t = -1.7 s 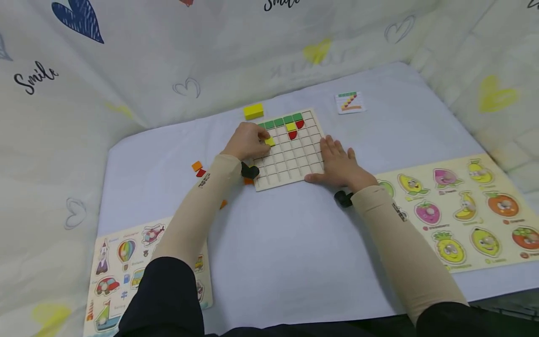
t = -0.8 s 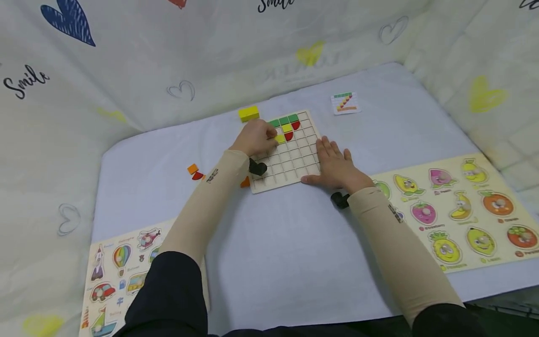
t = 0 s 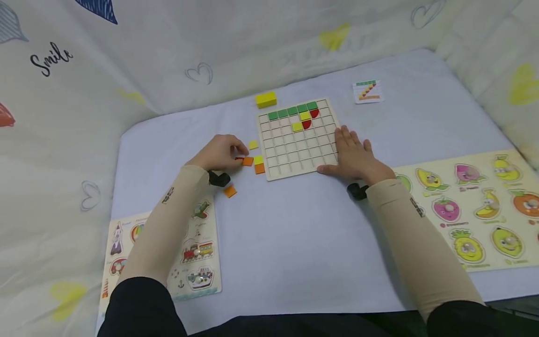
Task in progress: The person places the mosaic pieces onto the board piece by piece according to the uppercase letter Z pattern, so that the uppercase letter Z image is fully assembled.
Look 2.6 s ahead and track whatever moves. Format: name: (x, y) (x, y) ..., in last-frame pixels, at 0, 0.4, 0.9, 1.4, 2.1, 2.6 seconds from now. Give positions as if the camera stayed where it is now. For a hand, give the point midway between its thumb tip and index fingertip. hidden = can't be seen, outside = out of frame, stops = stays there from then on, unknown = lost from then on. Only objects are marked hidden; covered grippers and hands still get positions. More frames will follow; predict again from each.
red quarter-circle tile: (239, 159) (238, 160) (247, 149) (283, 139) (300, 135) (298, 136)
left hand: (251, 158) (245, 162) (255, 152) (293, 141) (310, 137) (300, 134)

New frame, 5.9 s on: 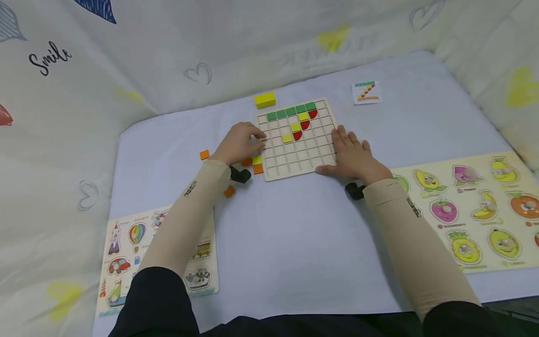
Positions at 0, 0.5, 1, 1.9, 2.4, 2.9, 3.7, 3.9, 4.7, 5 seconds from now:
red quarter-circle tile: (210, 160) (207, 157) (209, 161) (244, 151) (286, 148) stops
yellow square tile: (257, 160) (257, 160) (257, 160) (257, 160) hidden hidden (256, 160) (255, 158) (273, 150) (280, 150)
left hand: (272, 142) (226, 158) (217, 162) (253, 154) (295, 149) (300, 148) (262, 160) (261, 158) (279, 152) (287, 149)

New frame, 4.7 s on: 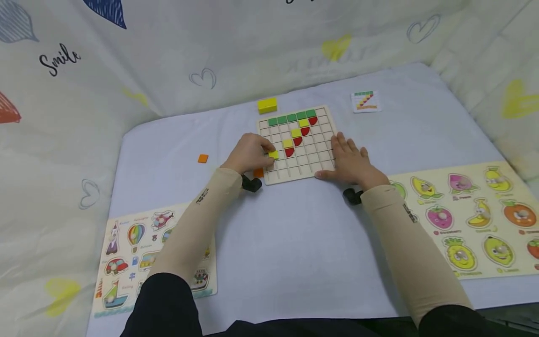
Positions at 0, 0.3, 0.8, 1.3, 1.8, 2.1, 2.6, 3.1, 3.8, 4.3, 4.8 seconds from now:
orange square tile: (259, 173) (259, 173) (259, 173) (258, 171) (254, 170) (268, 166) (281, 163) stops
orange square tile: (247, 164) (247, 164) (247, 164) (247, 164) (247, 164) hidden hidden hidden (241, 164) (241, 165) (269, 160)
left hand: (280, 156) (287, 154) (278, 158) (267, 173) (263, 171) (276, 168) (291, 164) (285, 165) (251, 166) (250, 166) (278, 162)

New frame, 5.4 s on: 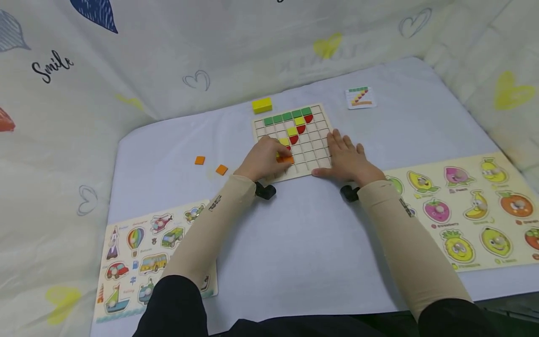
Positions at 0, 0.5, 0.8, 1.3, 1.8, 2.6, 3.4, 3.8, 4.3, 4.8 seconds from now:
orange square tile: (221, 169) (221, 169) (221, 170) (220, 170) (225, 168) (291, 159) (299, 158) stops
left hand: (299, 161) (281, 159) (251, 163) (228, 170) (232, 169) (300, 160) (292, 163) (256, 180) (236, 192) (238, 187)

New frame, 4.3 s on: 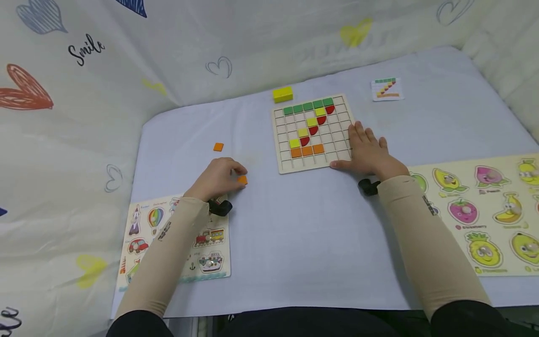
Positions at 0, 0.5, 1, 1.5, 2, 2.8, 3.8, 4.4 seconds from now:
orange square tile: (243, 180) (246, 176) (294, 156) (327, 148) stops
orange square tile: (218, 147) (218, 147) (218, 147) (218, 147) (218, 147) hidden (226, 149) (303, 143)
left hand: (252, 181) (255, 176) (303, 158) (338, 149) (341, 147) (244, 145) (234, 150) (312, 148)

